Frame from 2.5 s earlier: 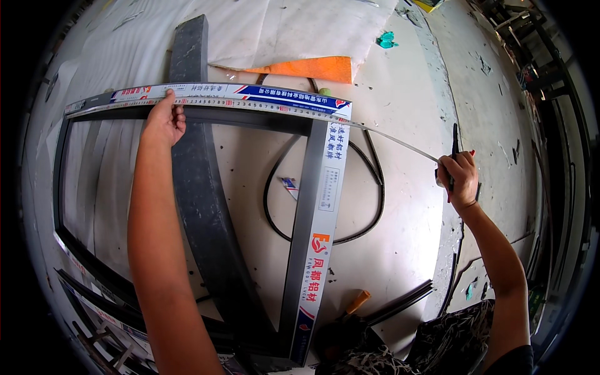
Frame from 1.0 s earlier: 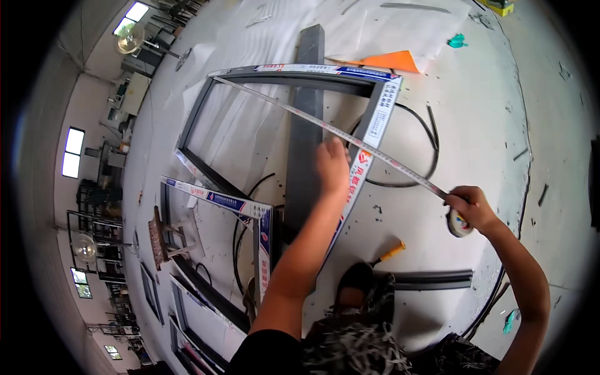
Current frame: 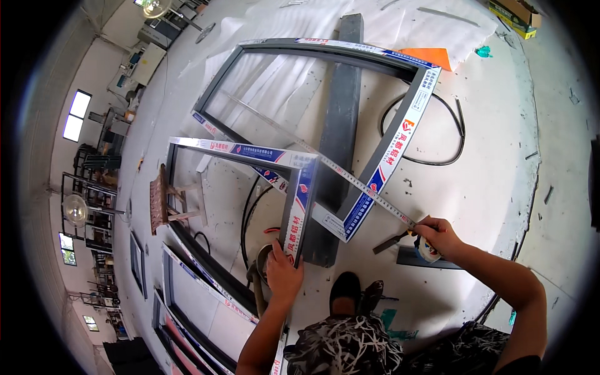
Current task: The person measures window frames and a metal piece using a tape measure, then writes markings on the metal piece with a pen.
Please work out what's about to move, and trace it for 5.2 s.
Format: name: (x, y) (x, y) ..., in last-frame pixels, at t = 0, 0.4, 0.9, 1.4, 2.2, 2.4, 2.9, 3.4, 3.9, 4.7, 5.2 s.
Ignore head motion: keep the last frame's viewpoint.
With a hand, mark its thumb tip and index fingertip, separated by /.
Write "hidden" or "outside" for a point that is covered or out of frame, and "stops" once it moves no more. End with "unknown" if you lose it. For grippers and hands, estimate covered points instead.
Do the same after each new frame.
tape measure: (427, 248) (415, 249) (406, 253) (402, 262) (412, 267) (412, 266) (412, 267) (407, 268) (398, 264) (393, 265) (430, 253)
black and red pen: hidden hidden hidden hidden hidden hidden (416, 246) (418, 252) (415, 252) (411, 254) (445, 232)
aluminium window frame: (258, 154) (262, 194) (278, 201) stops
left hand: (301, 260)/(273, 242) (293, 307)/(272, 287) (292, 289)/(277, 271) (324, 175)/(310, 182) (312, 165)/(300, 174) (312, 165)/(299, 173) (312, 164)/(300, 173) (306, 163)/(296, 173) (305, 162)/(295, 173) (303, 161)/(294, 171) (333, 145)/(327, 151)
right hand: (417, 230)/(413, 232) (404, 229)/(402, 233) (396, 232)/(393, 236) (388, 242)/(387, 245) (403, 249)/(402, 253) (403, 248)/(403, 252) (403, 248)/(403, 252) (401, 250)/(402, 251) (401, 253)/(404, 254) (397, 256)/(400, 256) (408, 227)/(419, 227)

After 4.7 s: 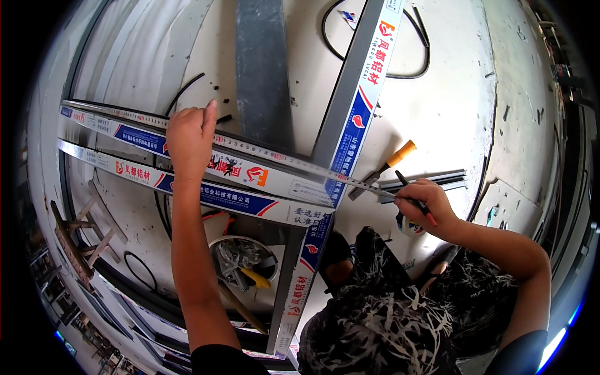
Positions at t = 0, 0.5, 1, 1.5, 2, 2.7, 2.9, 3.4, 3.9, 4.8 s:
tape measure: (410, 222) (458, 200) (460, 230) (489, 224) (490, 231) (496, 235) (480, 230) (468, 218) (458, 187) (458, 187)
black and red pen: (416, 198) (479, 179) (463, 202) (480, 182) (481, 206) (483, 209) (469, 209) (475, 205) (480, 198) (440, 196)
short grey metal profile piece: (437, 182) (437, 182) (437, 182) (437, 182) (437, 182) (437, 182) (437, 182) (425, 180) (407, 189) (406, 185)
left hand: (216, 104)/(205, 125) (289, 60)/(272, 75) (267, 118)/(243, 145) (274, 31)/(243, 92) (418, 203)/(407, 192) (468, 164)/(467, 163) (461, 187)/(473, 176) (405, 195)/(411, 173) (394, 197)/(402, 210) (397, 205)/(394, 210)
right hand: (400, 204)/(402, 203) (449, 184)/(445, 173) (450, 207)/(448, 209) (461, 185)/(456, 188) (479, 215)/(479, 217) (480, 210)/(475, 213) (466, 205)/(461, 208) (475, 197)/(466, 200) (482, 184)/(480, 176) (432, 192)/(435, 180)

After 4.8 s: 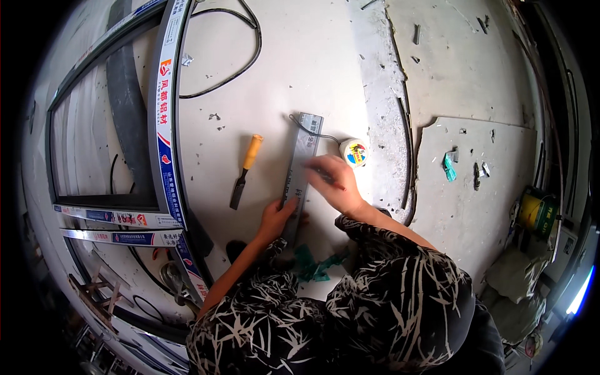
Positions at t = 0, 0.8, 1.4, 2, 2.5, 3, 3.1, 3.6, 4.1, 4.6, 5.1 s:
black and red pen: (324, 175) (323, 176) (332, 174) (329, 181) (333, 177) (334, 156) (307, 165) (154, 229) (147, 222) (273, 87) (362, 136)
short grey metal profile piece: (300, 173) (300, 174) (302, 173) (301, 175) (301, 174) (299, 172) (296, 179) (291, 198) (299, 190) (294, 177) (295, 164)
left hand: (293, 198)/(299, 203) (294, 198)/(299, 202) (295, 198)/(301, 201) (295, 199)/(300, 201) (295, 198)/(299, 201) (299, 195)/(305, 199) (301, 195)/(306, 198) (311, 188)/(317, 191) (317, 186)/(323, 193) (303, 195)/(308, 199) (284, 203)/(269, 196)
right hand: (310, 176)/(310, 160) (307, 173)/(313, 168) (316, 169)/(319, 166) (311, 177)/(316, 172) (314, 174)/(320, 169) (314, 157)/(316, 148) (295, 171)/(288, 160) (156, 232)/(152, 228) (150, 226)/(145, 220) (254, 108)/(249, 89) (350, 133)/(347, 121)

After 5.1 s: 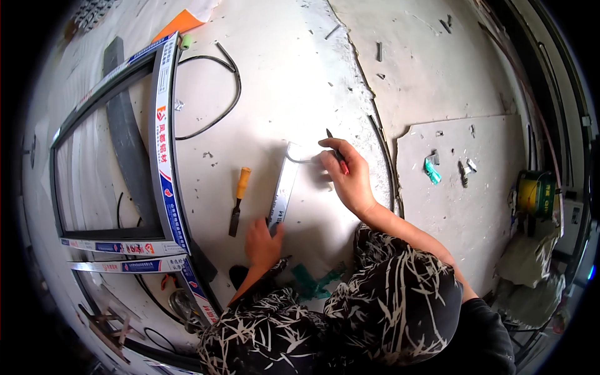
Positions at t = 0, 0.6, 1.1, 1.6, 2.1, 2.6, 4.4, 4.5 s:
black and red pen: (337, 154) (294, 193) (275, 208) (286, 215) (289, 211) (329, 171) (277, 217) (272, 218)
short grey metal profile piece: (284, 187) (278, 177) (278, 177) (278, 177) (278, 177) (277, 192) (292, 174) (293, 173)
left hand: (281, 226)/(267, 221) (285, 212)/(289, 194) (278, 220)/(284, 216) (252, 208)/(259, 205) (251, 215)/(255, 211) (282, 233)/(261, 225) (287, 234)/(270, 225) (287, 233)/(271, 227)
right hand: (326, 153)/(323, 143) (295, 204)/(277, 187) (283, 229)/(265, 215) (290, 215)/(288, 211) (297, 211)/(292, 207) (319, 175)/(320, 162) (270, 223)/(268, 211) (268, 225)/(265, 214)

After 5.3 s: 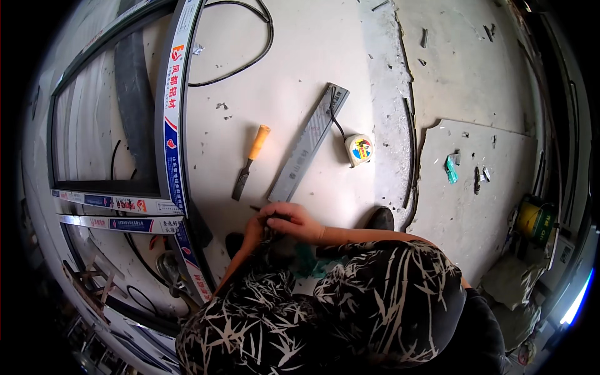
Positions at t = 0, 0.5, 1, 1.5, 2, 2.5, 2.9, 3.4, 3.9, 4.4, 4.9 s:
tape measure: (358, 149) (358, 149) (358, 149) (360, 156) (393, 145) (397, 145) stops
black and red pen: (276, 215) (277, 205) (286, 185) (355, 137) (391, 145) (305, 179) (303, 179) (306, 181) (302, 189) (304, 184) (333, 169)
short grey metal profile piece: (307, 145) (307, 145) (307, 145) (313, 139) (314, 158) (320, 154) (319, 152) (320, 153) (317, 153) (318, 148) (311, 147)
left hand: (270, 216)/(274, 211) (277, 209)/(279, 207) (276, 207)/(277, 210) (295, 193)/(274, 175) (274, 200)/(264, 176) (276, 199)/(266, 179) (276, 198)/(264, 181) (280, 195)/(264, 181) (280, 195)/(265, 182) (289, 196)/(268, 185) (294, 199)/(274, 190)
right hand: (269, 221)/(261, 216) (272, 212)/(265, 208) (284, 188)/(276, 181) (348, 160)/(351, 138) (379, 136)/(388, 122) (295, 180)/(294, 167) (295, 181)/(295, 170) (294, 182)/(296, 170) (294, 190)/(294, 179) (297, 186)/(297, 177) (322, 166)/(325, 159)

